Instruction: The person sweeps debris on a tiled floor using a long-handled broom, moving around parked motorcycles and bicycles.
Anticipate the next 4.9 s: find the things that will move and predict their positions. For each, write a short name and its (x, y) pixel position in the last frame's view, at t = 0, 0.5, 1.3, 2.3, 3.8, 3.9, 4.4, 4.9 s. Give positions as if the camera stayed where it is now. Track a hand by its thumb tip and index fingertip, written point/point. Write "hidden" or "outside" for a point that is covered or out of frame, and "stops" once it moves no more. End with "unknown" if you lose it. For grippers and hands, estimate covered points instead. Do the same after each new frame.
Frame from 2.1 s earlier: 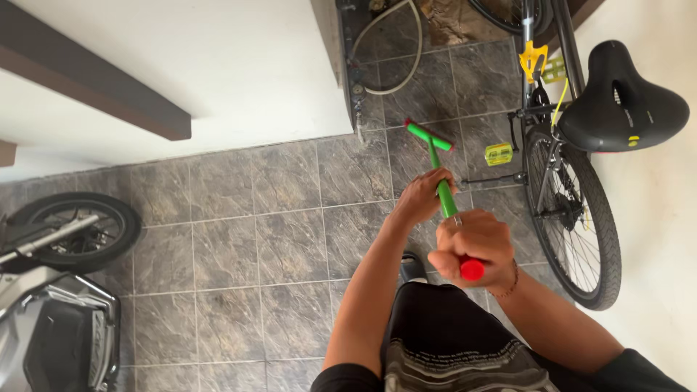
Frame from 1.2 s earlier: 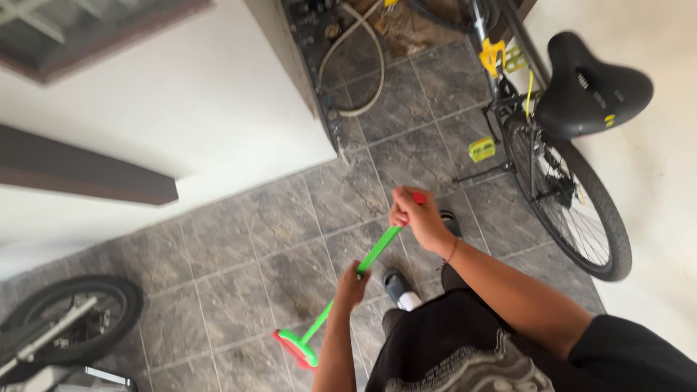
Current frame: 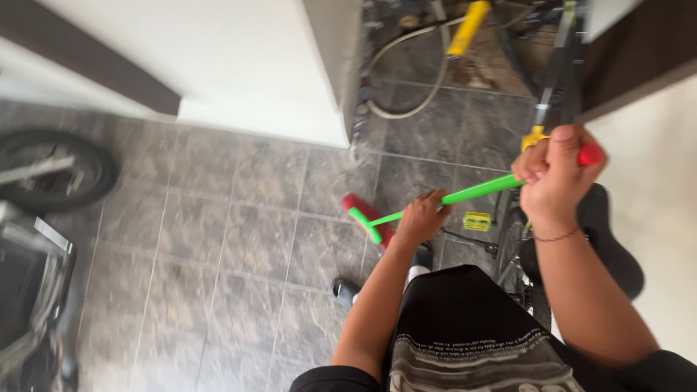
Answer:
green long-handled broom with red bristles: (449, 199) (325, 255) (201, 324) (137, 295) outside outside outside outside
left hand: (453, 206)/(447, 194) (340, 254)/(332, 246) (243, 291)/(237, 280) (200, 251)/(195, 249) (108, 343)/(109, 338) (105, 339)/(112, 338) outside outside
right hand: (564, 126)/(551, 151) (371, 212)/(381, 222) (131, 358)/(152, 357) (10, 323)/(76, 308) outside outside outside outside

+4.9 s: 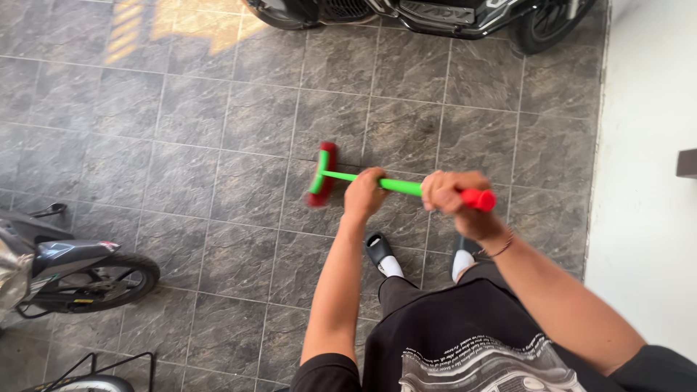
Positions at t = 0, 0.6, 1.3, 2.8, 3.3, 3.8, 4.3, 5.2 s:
green long-handled broom with red bristles: (384, 184) (584, 206) (685, 235) (492, 198) (477, 192) (559, 262) outside (558, 349)
left hand: (392, 187)/(389, 179) (546, 211)/(546, 201) (622, 251)/(621, 240) (498, 207)/(494, 191) (458, 200)/(459, 186) (514, 256)/(513, 249) outside (499, 312)/(500, 304)
right hand: (440, 195)/(446, 207) outside outside (465, 199)/(498, 203) (538, 218)/(555, 228) outside/(688, 340) outside outside

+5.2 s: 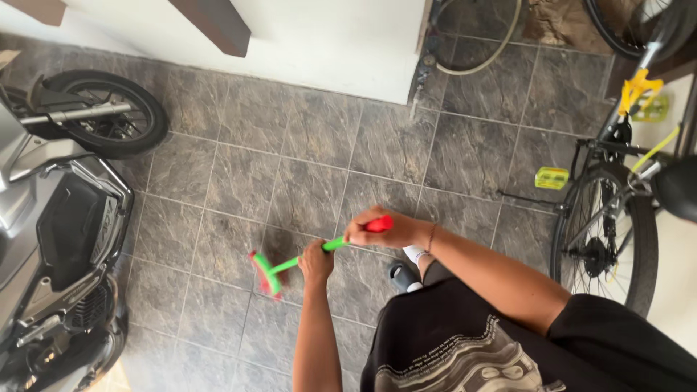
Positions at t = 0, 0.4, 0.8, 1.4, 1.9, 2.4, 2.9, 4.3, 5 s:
green long-handled broom with red bristles: (327, 246) (411, 244) (477, 253) (401, 261) (645, 138) outside (516, 179) (336, 329) (300, 244)
left hand: (331, 250)/(326, 246) (418, 229)/(412, 228) (486, 243)/(481, 224) (395, 255)/(388, 251) (597, 149)/(592, 140) (665, 131)/(670, 106) (497, 187)/(486, 186) (357, 293)/(350, 290) (325, 222)/(320, 228)
right hand: (353, 242)/(364, 244) (509, 227)/(513, 234) (414, 316)/(438, 318) (453, 244)/(462, 253) outside outside (613, 128)/(620, 152) (309, 378)/(333, 361) (308, 189)/(343, 195)

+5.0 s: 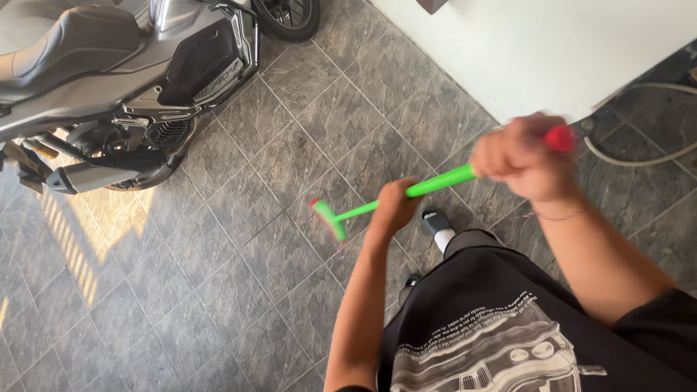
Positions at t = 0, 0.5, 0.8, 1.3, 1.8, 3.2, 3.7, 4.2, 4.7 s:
green long-handled broom with red bristles: (414, 191) (499, 117) (453, 126) (356, 163) (292, 181) (204, 220) (370, 154) (403, 153) (365, 194)
left hand: (425, 191)/(416, 193) (508, 143)/(509, 128) (461, 149)/(454, 141) (366, 163)/(359, 173) (329, 166)/(321, 165) (247, 207)/(242, 220) (380, 158)/(385, 148) (409, 181)/(405, 174) (366, 204)/(360, 198)
right hand: (519, 139)/(527, 168) (488, 108)/(506, 119) (514, 59)/(514, 83) (414, 100)/(423, 122) (195, 180)/(217, 181) (171, 207)/(207, 210) (317, 201)/(327, 184) (362, 193)/(381, 186) (385, 185)/(385, 191)

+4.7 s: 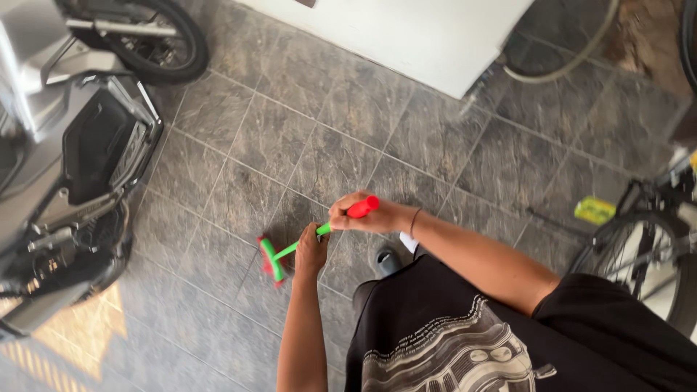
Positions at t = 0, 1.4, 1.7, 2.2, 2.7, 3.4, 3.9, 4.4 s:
green long-handled broom with red bristles: (321, 231) (453, 236) (487, 220) outside outside (578, 222) outside outside
left hand: (329, 231)/(320, 228) (441, 229)/(432, 223) (465, 217)/(452, 212) outside outside/(695, 210) (530, 225)/(519, 220) outside (682, 220)/(664, 212)
right hand: (333, 226)/(337, 230) (536, 225)/(537, 253) (627, 186)/(621, 216) outside outside outside outside outside

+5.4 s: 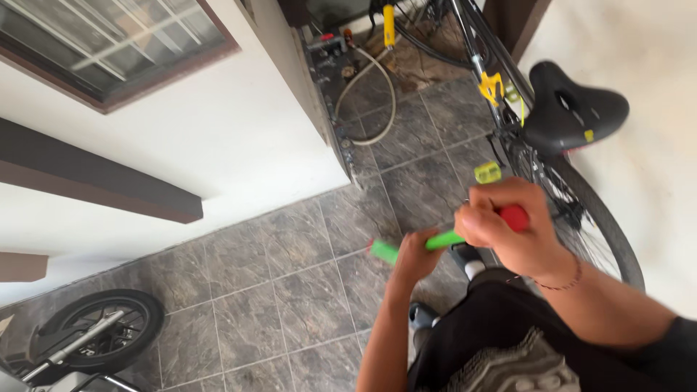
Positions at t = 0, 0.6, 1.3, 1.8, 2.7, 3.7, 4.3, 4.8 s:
green long-handled broom with red bristles: (433, 242) (427, 254) (428, 216) (510, 84) (411, 227) (366, 280) (346, 372) (401, 180)
left hand: (445, 244)/(437, 241) (443, 251)/(431, 254) (432, 223)/(425, 226) (514, 101)/(503, 101) (422, 234)/(413, 234) (386, 256)/(379, 254) (360, 357)/(352, 361) (418, 186)/(413, 186)
right hand: (473, 215)/(501, 235) (456, 197)/(473, 221) (469, 132)/(488, 152) (537, 74)/(560, 86) (440, 147)/(457, 158) (356, 287)/(357, 273) (345, 324)/(363, 327) (421, 87)/(445, 92)

